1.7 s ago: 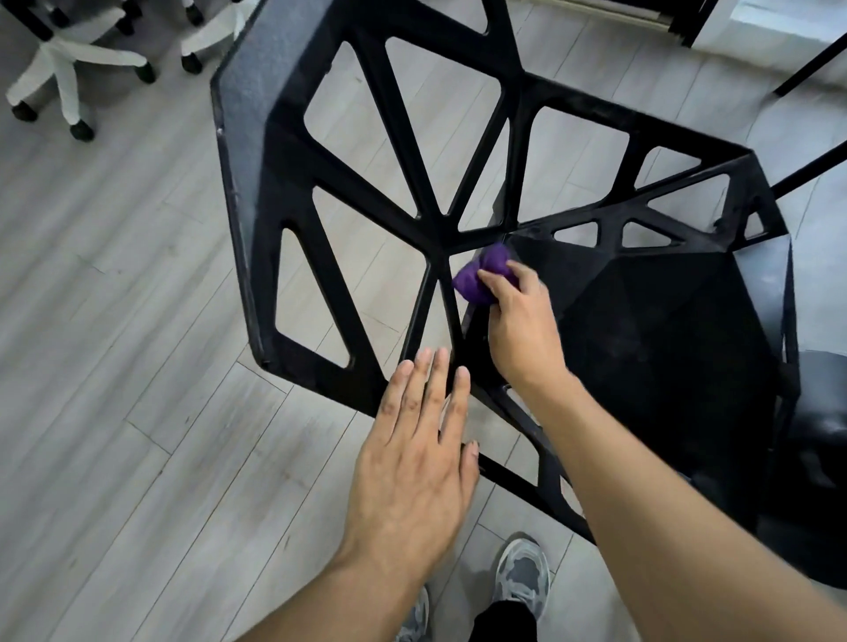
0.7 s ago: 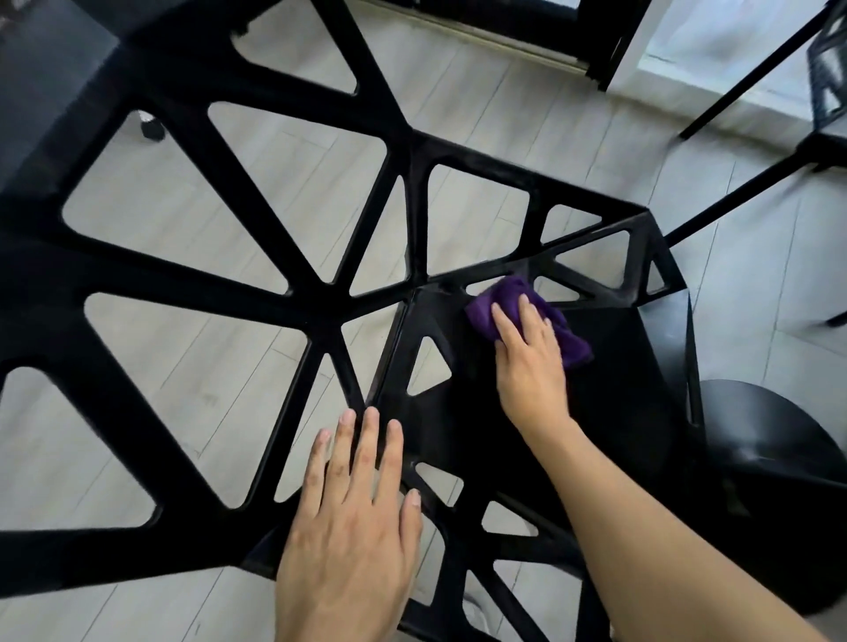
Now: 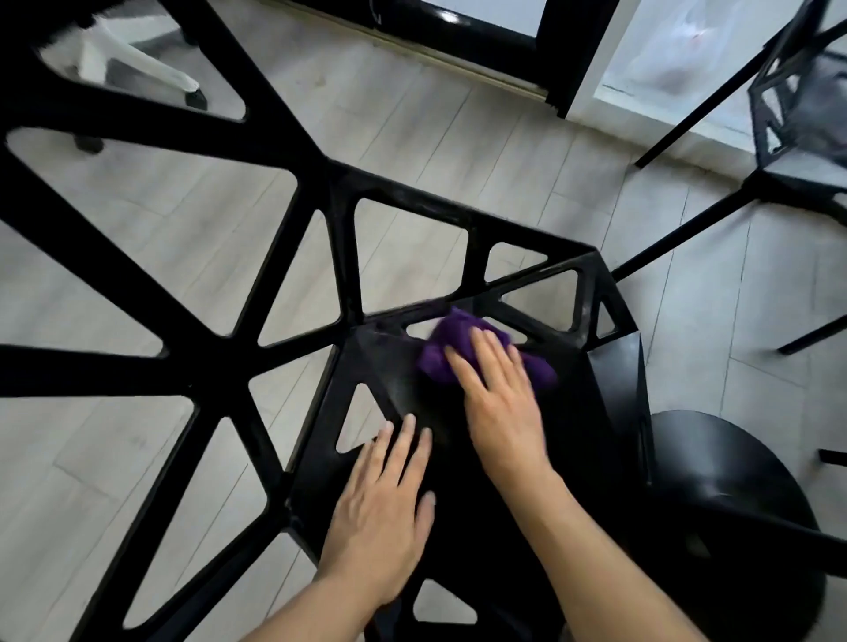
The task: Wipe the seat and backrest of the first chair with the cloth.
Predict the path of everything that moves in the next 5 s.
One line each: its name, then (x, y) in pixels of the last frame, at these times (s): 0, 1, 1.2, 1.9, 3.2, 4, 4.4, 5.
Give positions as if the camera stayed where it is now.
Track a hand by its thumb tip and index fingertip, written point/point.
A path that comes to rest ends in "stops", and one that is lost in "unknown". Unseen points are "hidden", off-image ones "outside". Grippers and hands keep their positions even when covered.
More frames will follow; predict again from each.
purple cleaning cloth: (474, 351) (526, 229) (382, 172) (600, 323) (475, 367) (428, 398) (356, 467) (324, 549)
left hand: (427, 500)/(418, 440) (432, 539)/(418, 457) (429, 519)/(415, 450) (435, 512)/(423, 443) (360, 471)/(351, 405) (268, 612)/(277, 502) outside outside
right hand: (476, 390)/(461, 345) (541, 269)/(509, 229) (413, 217)/(369, 181) (578, 366)/(573, 322) (455, 395)/(461, 352) (410, 427)/(409, 384) (346, 505)/(322, 470) (329, 563)/(304, 536)

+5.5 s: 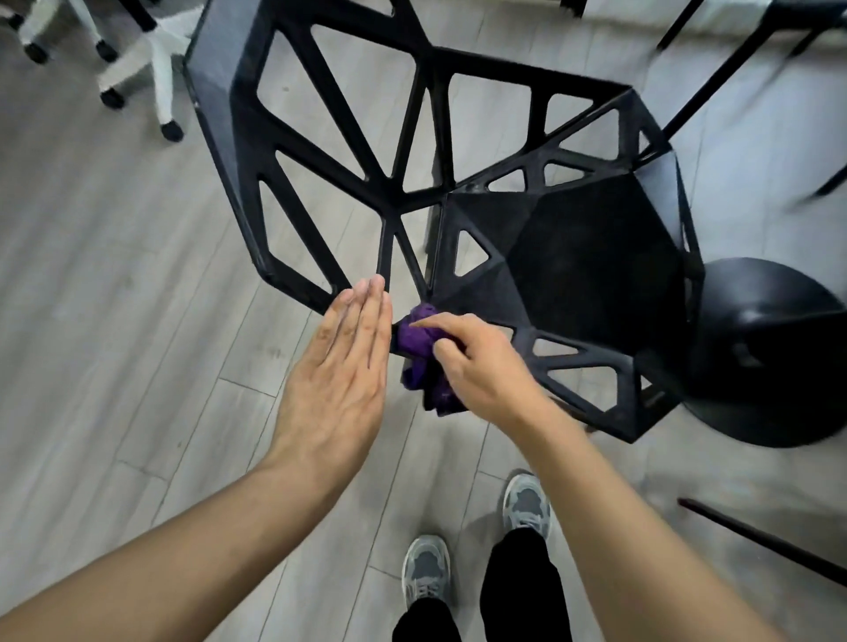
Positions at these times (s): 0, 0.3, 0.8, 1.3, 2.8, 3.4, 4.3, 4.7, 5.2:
purple cleaning cloth: (427, 349) (523, 378) (615, 368) (607, 292) (661, 277) (653, 186) (652, 163) (676, 141) (682, 271)
left hand: (369, 361)/(385, 289) (395, 371)/(403, 300) (478, 380)/(457, 325) (468, 313)/(447, 273) (585, 345)/(566, 312) (579, 289)/(572, 234) (580, 297)/(575, 234) stops
right hand: (444, 339)/(414, 324) (531, 406)/(514, 376) (648, 388)/(634, 355) (600, 318)/(599, 290) (653, 306)/(660, 275) (644, 213)/(651, 182) (644, 201)/(650, 163) (661, 168)/(672, 139) (667, 293)/(686, 257)

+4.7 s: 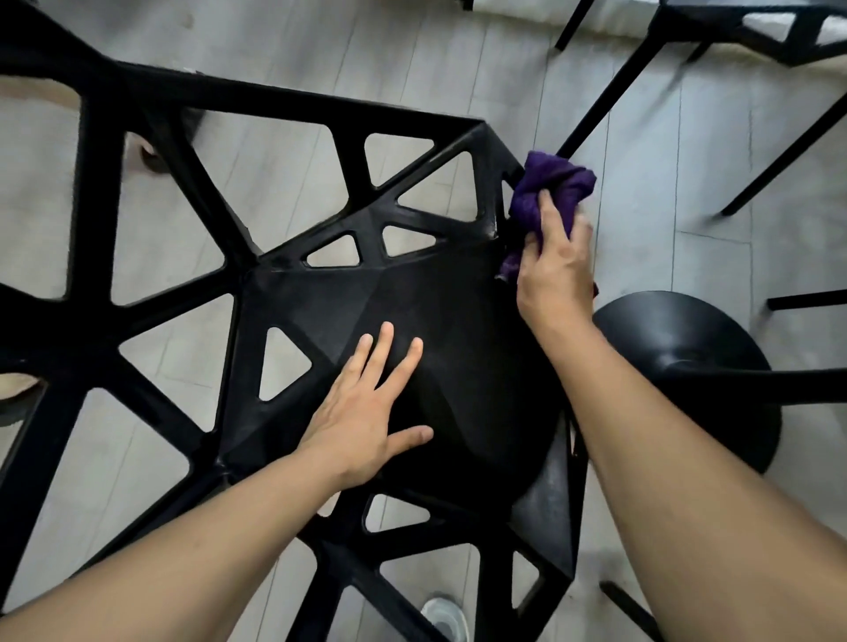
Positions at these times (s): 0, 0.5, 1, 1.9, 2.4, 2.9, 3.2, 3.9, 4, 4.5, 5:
purple cleaning cloth: (548, 197) (559, 392) (589, 397) (577, 259) (594, 378) (488, 300) (325, 417) (468, 301) (450, 373) (529, 243) (570, 260)
left hand: (432, 426)/(420, 337) (430, 427)/(419, 337) (432, 424)/(419, 338) (445, 460)/(438, 378) (446, 463)/(440, 379) (402, 463)/(406, 394) (248, 465)/(255, 395) (324, 469)/(343, 415) (331, 466)/(345, 412) (466, 440)/(451, 354) (465, 441)/(450, 355)
right hand: (532, 233)/(544, 192) (543, 423)/(563, 374) (567, 431)/(590, 390) (561, 294)/(574, 261) (565, 412)/(587, 370) (479, 355)/(468, 312) (334, 461)/(303, 428) (461, 361)/(449, 318) (460, 423)/(443, 378) (511, 280)/(516, 236) (550, 294)/(563, 252)

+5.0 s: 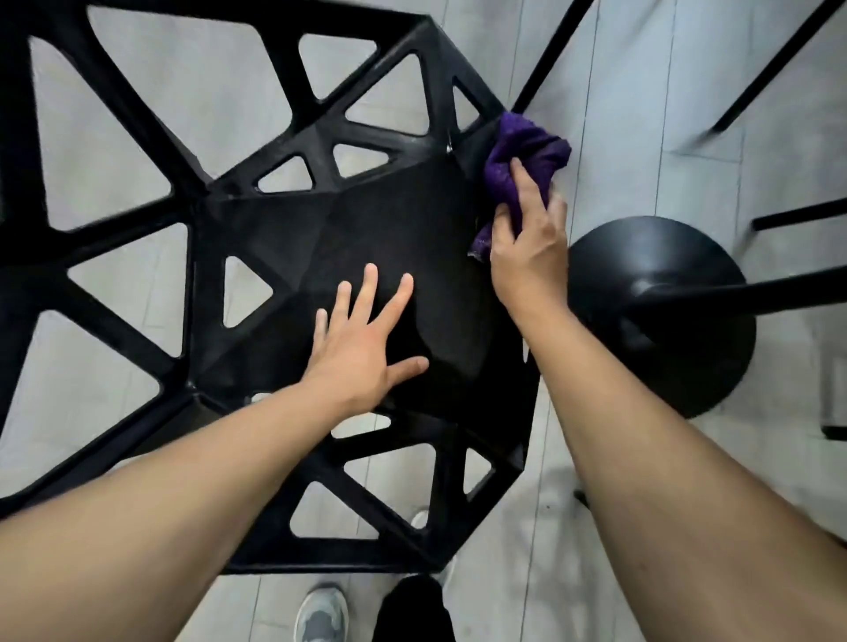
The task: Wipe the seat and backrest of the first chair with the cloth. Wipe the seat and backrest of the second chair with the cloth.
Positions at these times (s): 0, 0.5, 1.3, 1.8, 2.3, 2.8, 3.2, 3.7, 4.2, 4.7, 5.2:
purple cleaning cloth: (523, 168) (547, 374) (321, 390) (340, 431) hidden hidden hidden hidden hidden hidden hidden
left hand: (425, 357)/(406, 275) (423, 360)/(405, 278) (179, 570)/(180, 485) outside/(116, 564) unknown
right hand: (503, 207)/(516, 161) (510, 415)/(533, 370) (315, 431)/(297, 401) (350, 471)/(334, 422) unknown

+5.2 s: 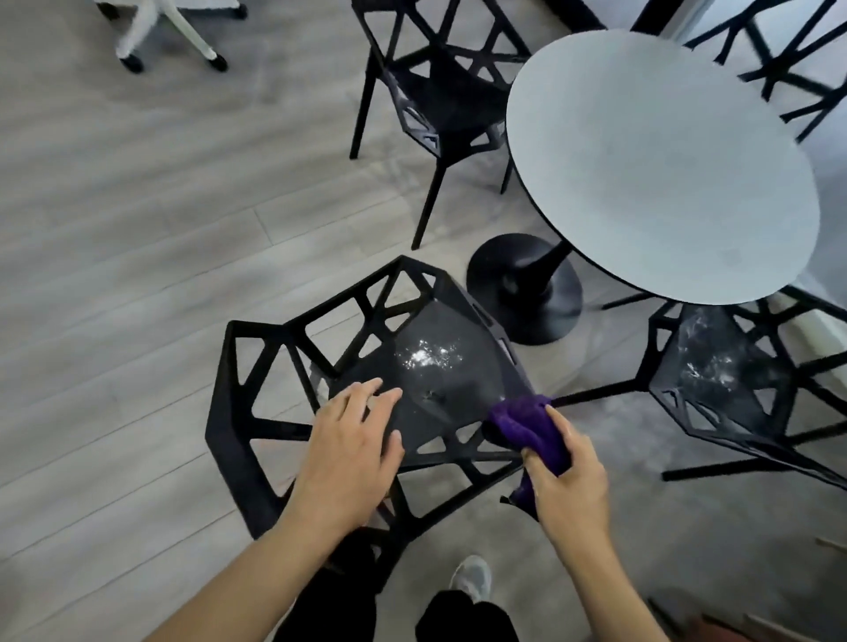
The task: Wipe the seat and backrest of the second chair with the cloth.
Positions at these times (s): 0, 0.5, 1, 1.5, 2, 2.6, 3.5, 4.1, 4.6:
purple cleaning cloth: (529, 432) (508, 369) (457, 347) (425, 338) (415, 368) (421, 382) (447, 333) (423, 335) (410, 328)
left hand: (397, 428)/(393, 395) (429, 389)/(415, 363) (410, 381)/(396, 358) (405, 396)/(380, 365) (399, 422)/(373, 369) (396, 423)/(374, 370) (419, 396)/(394, 358) (425, 400)/(406, 358) (408, 401)/(388, 359)
right hand: (527, 455)/(544, 405) (508, 382)/(504, 352) (454, 368)/(449, 342) (421, 354)/(414, 327) (422, 384)/(406, 360) (428, 398)/(413, 373) (445, 343)/(439, 316) (424, 351)/(412, 324) (420, 339)/(404, 316)

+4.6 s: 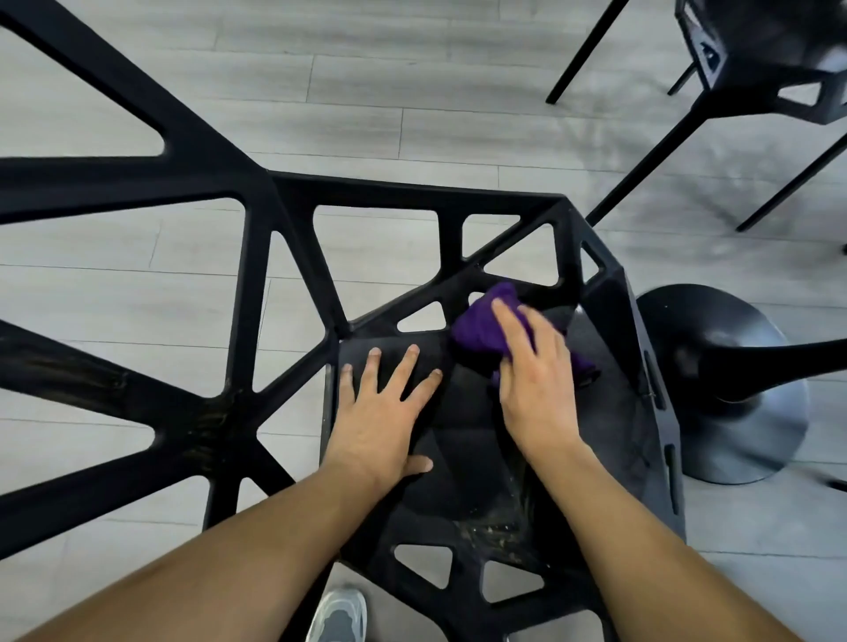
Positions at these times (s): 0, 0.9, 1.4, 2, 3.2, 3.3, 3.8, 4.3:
purple cleaning cloth: (506, 328) (477, 330) (463, 436) (480, 517) (644, 481) (637, 419) (642, 403) (623, 303)
left hand: (432, 450)/(439, 358) (432, 451)/(430, 357) (406, 485)/(410, 356) (416, 490)/(414, 360) (538, 513)/(550, 443) (542, 519)/(551, 446) (546, 467)/(533, 367) (542, 466)/(529, 366)
right hand: (512, 357)/(509, 301) (471, 359)/(463, 310) (451, 456)/(453, 413) (469, 535)/(457, 493) (638, 493)/(636, 452) (633, 423)/(634, 385) (634, 417)/(652, 377) (618, 310)/(637, 275)

